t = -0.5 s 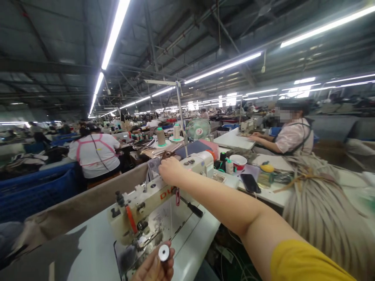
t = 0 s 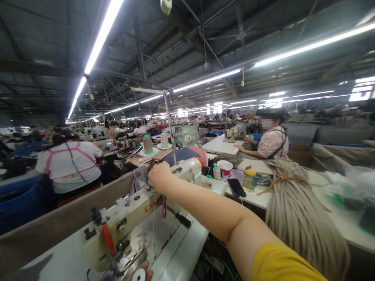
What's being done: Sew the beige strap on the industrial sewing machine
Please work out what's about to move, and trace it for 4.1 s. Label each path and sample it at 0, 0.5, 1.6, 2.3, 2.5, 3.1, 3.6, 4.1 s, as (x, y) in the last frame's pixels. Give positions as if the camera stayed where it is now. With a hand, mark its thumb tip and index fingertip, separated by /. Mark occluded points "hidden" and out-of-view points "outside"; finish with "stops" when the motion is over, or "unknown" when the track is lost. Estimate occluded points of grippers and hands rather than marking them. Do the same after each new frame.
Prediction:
pink-handled thread snips: (164, 208) (164, 208) (164, 208) (171, 198) (165, 189) (160, 191) outside outside
right hand: (151, 182)/(152, 181) (150, 183)/(151, 180) (166, 194)/(168, 200) (170, 197)/(170, 202) (167, 189)/(168, 191) (161, 192)/(164, 196) outside outside

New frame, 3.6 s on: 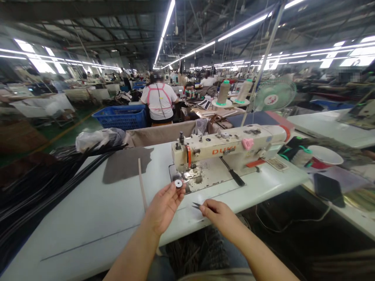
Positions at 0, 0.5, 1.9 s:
pink-handled thread snips: (199, 206) (197, 201) (197, 250)
left hand: (177, 183)/(181, 182) (176, 180)/(179, 179) (188, 230)/(192, 227)
right hand: (200, 206)/(207, 216) (197, 200)/(203, 209) (192, 232)/(176, 222)

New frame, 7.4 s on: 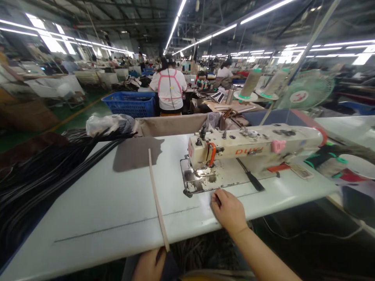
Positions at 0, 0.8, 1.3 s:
beige strap: (159, 211) (168, 230) (169, 216)
left hand: (160, 246)/(168, 242) (169, 241)/(177, 229) (165, 211)/(171, 212)
right hand: (216, 196)/(215, 200) (209, 201)/(206, 205) (209, 269)/(198, 267)

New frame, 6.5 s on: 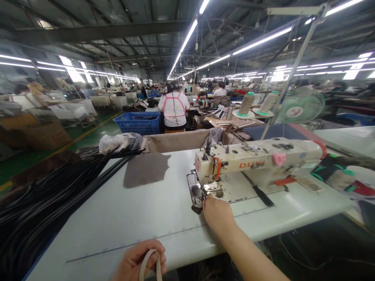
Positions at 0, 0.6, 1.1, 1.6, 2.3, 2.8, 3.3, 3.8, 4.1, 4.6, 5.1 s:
beige strap: (155, 251) (156, 245) (185, 222) (179, 219) (180, 221) (181, 221) (181, 222) (181, 224) (178, 229) (181, 233) (183, 226)
pink-handled thread snips: (204, 197) (196, 219) (205, 243) (205, 237) (201, 230) (201, 231) (200, 231) (205, 247) (199, 235) (196, 238) (202, 239)
left hand: (159, 251)/(162, 255) (158, 242)/(163, 247) (187, 220)/(191, 221) (181, 208)/(184, 216) (183, 210)/(185, 219) (185, 211)/(186, 219) (186, 211)/(188, 221) (184, 217)/(187, 228) (175, 215)/(179, 225) (176, 214)/(179, 225) (182, 214)/(186, 225)
right hand: (207, 200)/(209, 203) (204, 218)/(202, 220) (192, 252)/(200, 249) (202, 244)/(210, 248) (203, 232)/(201, 227) (204, 233)/(202, 231) (204, 232)/(202, 235) (203, 244)/(203, 252) (200, 236)/(201, 240) (199, 242)/(201, 246) (197, 244)/(193, 233)

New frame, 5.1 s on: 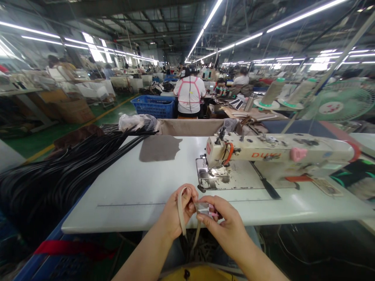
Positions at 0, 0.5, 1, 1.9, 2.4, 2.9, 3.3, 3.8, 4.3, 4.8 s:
beige strap: (192, 197) (193, 198) (193, 198) (201, 197) (210, 198) (199, 201) (207, 184) (209, 178) stops
pink-handled thread snips: (207, 210) (219, 205) (205, 206) (217, 237) (245, 250) hidden hidden hidden hidden hidden
left hand: (191, 186)/(193, 197) (192, 187)/(194, 197) (191, 186)/(193, 195) (206, 188)/(205, 194) (206, 187)/(209, 183) (195, 193)/(189, 175) (202, 173)/(202, 177) (203, 166)/(202, 157) (203, 168)/(207, 163) (202, 167)/(207, 164)
right hand: (202, 213)/(199, 203) (206, 202)/(209, 203) (206, 209)/(209, 217) (215, 214)/(199, 213) (223, 232)/(218, 221) (213, 222)/(206, 223) (223, 208)/(211, 202) (220, 196)/(211, 188) (217, 192)/(211, 183) (217, 192)/(211, 182)

